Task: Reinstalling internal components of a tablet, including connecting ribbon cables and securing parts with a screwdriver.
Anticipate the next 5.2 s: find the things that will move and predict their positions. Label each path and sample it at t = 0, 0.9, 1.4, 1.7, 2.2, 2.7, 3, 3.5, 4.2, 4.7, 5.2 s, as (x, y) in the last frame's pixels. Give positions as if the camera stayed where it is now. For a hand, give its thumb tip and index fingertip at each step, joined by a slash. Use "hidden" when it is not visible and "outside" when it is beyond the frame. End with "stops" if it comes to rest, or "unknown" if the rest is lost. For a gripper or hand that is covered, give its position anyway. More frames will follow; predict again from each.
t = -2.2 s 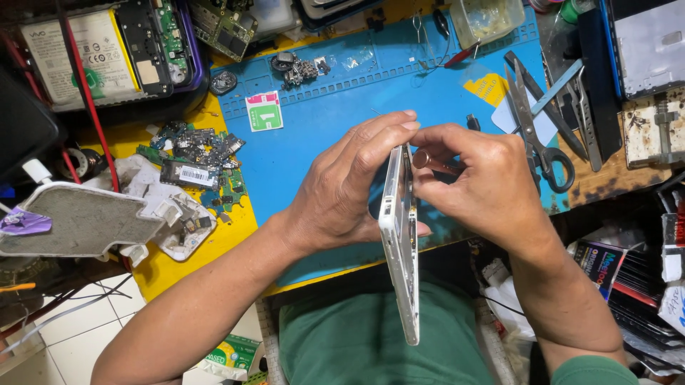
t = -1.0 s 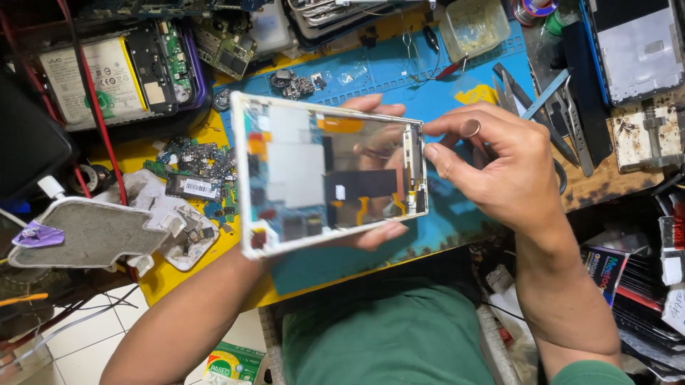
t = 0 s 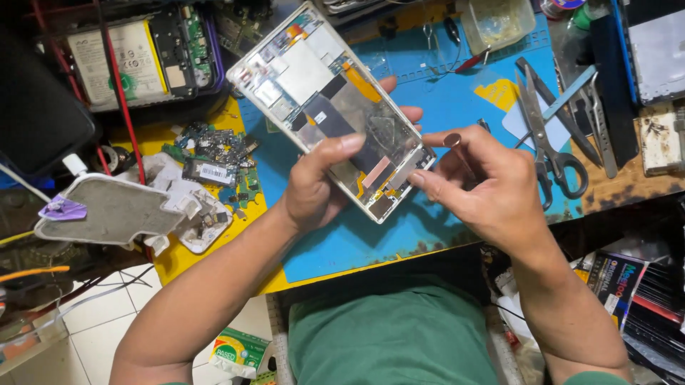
opened white-framed tablet with exposed circuit board: (332, 112) (332, 112) (331, 108) (334, 108) (334, 119) (338, 119) (340, 122) (338, 124) (336, 116) (393, 188) (394, 195)
copper-colored precision screwdriver: (466, 158) (472, 198) (462, 182) (483, 184) (474, 198) (468, 190) (478, 171) (467, 173) (481, 173) (453, 134) (437, 145)
left hand: (359, 140)/(393, 84) (370, 154)/(394, 97) (372, 156)/(393, 108) (363, 177)/(373, 161) (383, 158)/(396, 101) (385, 164)/(406, 130) (382, 171)/(374, 200) (385, 171)/(414, 171) (355, 141)/(386, 80) (367, 144)/(445, 163) (376, 137)/(445, 173)
right hand: (415, 173)/(428, 143) (422, 194)/(436, 176) (425, 198)/(424, 182) (431, 199)/(439, 187) (423, 183)/(439, 197) (419, 188)/(436, 183) (428, 187)/(451, 156) (425, 186)/(424, 159) (449, 181)/(444, 171) (414, 158)/(423, 112) (425, 152)/(420, 138)

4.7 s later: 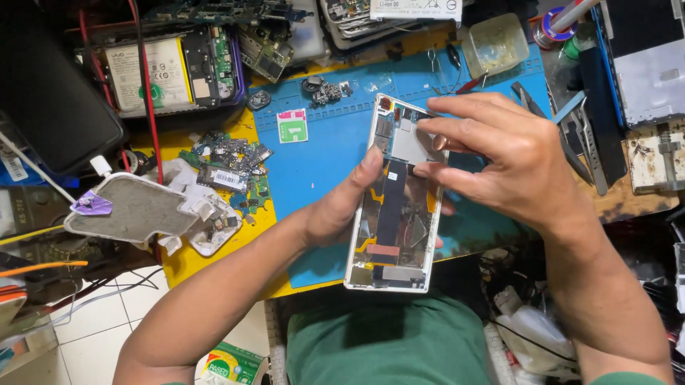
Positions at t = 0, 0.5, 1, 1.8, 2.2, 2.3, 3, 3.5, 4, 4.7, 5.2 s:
opened white-framed tablet with exposed circuit board: (398, 195) (399, 202) (397, 200) (400, 201) (397, 201) (398, 202) (400, 193) (411, 172) (413, 173) (399, 184) (395, 182)
copper-colored precision screwdriver: (454, 147) (439, 157) (428, 154) (419, 157) (415, 145) (415, 144) (436, 138) (472, 125) (477, 119) (485, 126) (520, 118)
left hand: (375, 152)/(446, 173) (384, 147)/(446, 183) (379, 138)/(442, 201) (380, 138)/(449, 189) (378, 136)/(445, 174) (378, 137)/(442, 173) (382, 141)/(441, 193) (404, 170)/(421, 157) (405, 174)/(420, 161) (395, 151)/(373, 180) (394, 151)/(375, 176)
right hand: (417, 168)/(427, 126) (427, 163)/(423, 150) (424, 158)/(422, 151) (424, 166)/(433, 161) (409, 153)/(412, 145) (409, 155)/(414, 146) (418, 138)/(415, 134) (412, 150)/(440, 89) (416, 144)/(444, 99) (432, 141)/(433, 109) (468, 118)/(471, 107)

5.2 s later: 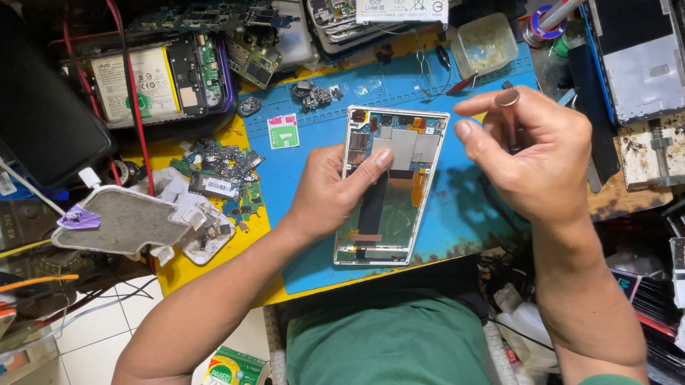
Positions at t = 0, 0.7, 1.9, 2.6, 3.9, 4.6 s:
opened white-framed tablet with exposed circuit board: (387, 187) (383, 188) (378, 178) (385, 181) (378, 170) (373, 187)
copper-colored precision screwdriver: (510, 121) (472, 106) (466, 140) (442, 133) (471, 144) (458, 171)
left hand: (385, 157)/(367, 182) (387, 158)/(370, 184) (369, 140)/(373, 151) (377, 152)/(353, 182) (361, 138)/(380, 131) (304, 124)/(378, 96)
right hand: (458, 122)/(460, 111) (432, 127)/(440, 130) (419, 147)/(430, 130) (425, 150)/(428, 146) (428, 159)/(422, 132) (425, 180)/(411, 168)

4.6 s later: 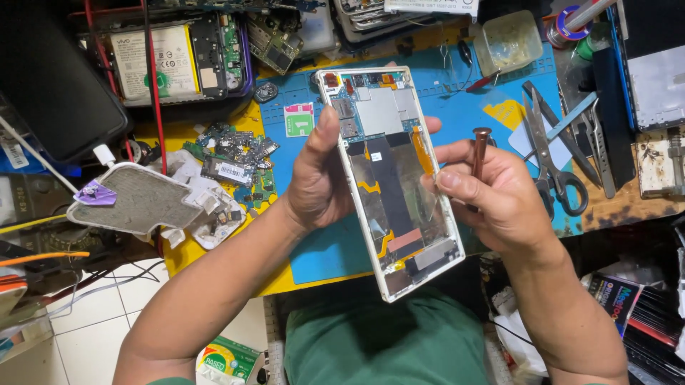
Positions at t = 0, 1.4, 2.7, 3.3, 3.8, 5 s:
opened white-framed tablet with exposed circuit board: (391, 180) (388, 155) (405, 218) (406, 214) (404, 197) (393, 196)
copper-colored precision screwdriver: (477, 168) (495, 174) (484, 155) (457, 140) (508, 99) (470, 170)
curved metal tweezers: (600, 152) (600, 152) (600, 152) (600, 152) hidden (609, 141)
left hand: (329, 110)/(401, 87) (387, 255)/(298, 60) (405, 167)/(426, 139) (403, 165)/(427, 133) (393, 146)/(414, 110) (394, 139)/(410, 138)
right hand: (444, 175)/(428, 163) (474, 164)/(456, 127) (449, 154)/(449, 145) (436, 131)/(440, 137) (524, 121)/(526, 100) (611, 140)/(608, 123)

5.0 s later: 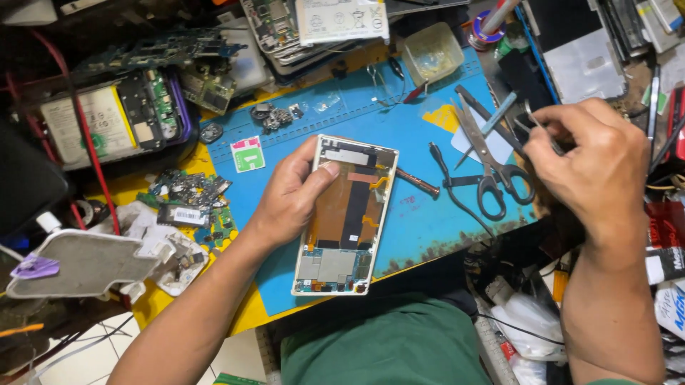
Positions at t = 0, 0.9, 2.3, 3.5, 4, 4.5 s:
curved metal tweezers: (544, 130) (351, 164) (372, 162) (368, 158) (360, 169) (356, 174)
left hand: (335, 162)/(352, 158) (332, 162)/(347, 130) (333, 159)/(349, 131) (336, 163)/(351, 150) (333, 162)/(350, 151) (335, 162)/(347, 154)
right hand: (545, 130)/(539, 114) (344, 164)/(350, 163) (372, 158)/(376, 158) (368, 161)/(374, 157) (360, 159)/(365, 157) (351, 182)/(360, 164)

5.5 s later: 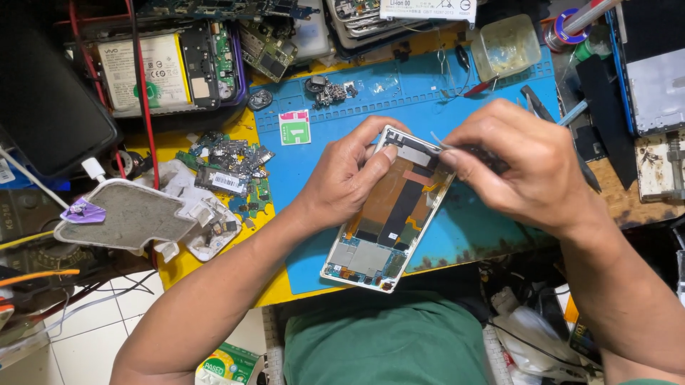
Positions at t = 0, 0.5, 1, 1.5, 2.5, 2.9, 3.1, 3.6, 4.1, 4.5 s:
opened white-framed tablet with exposed circuit board: (387, 210) (392, 210) (387, 209) (386, 208) (379, 216) stops
curved metal tweezers: (460, 153) (481, 160) (466, 189) (455, 211) (464, 170) (462, 174) (456, 174) stops
right hand: (444, 151)/(450, 145) (441, 172)/(454, 145) (427, 164)/(436, 147) (435, 162)/(438, 162) (454, 174)/(457, 167) (451, 180)/(455, 174) (449, 176)/(453, 170) (445, 167)/(445, 169) (448, 179)/(453, 171) (445, 176)/(448, 168)

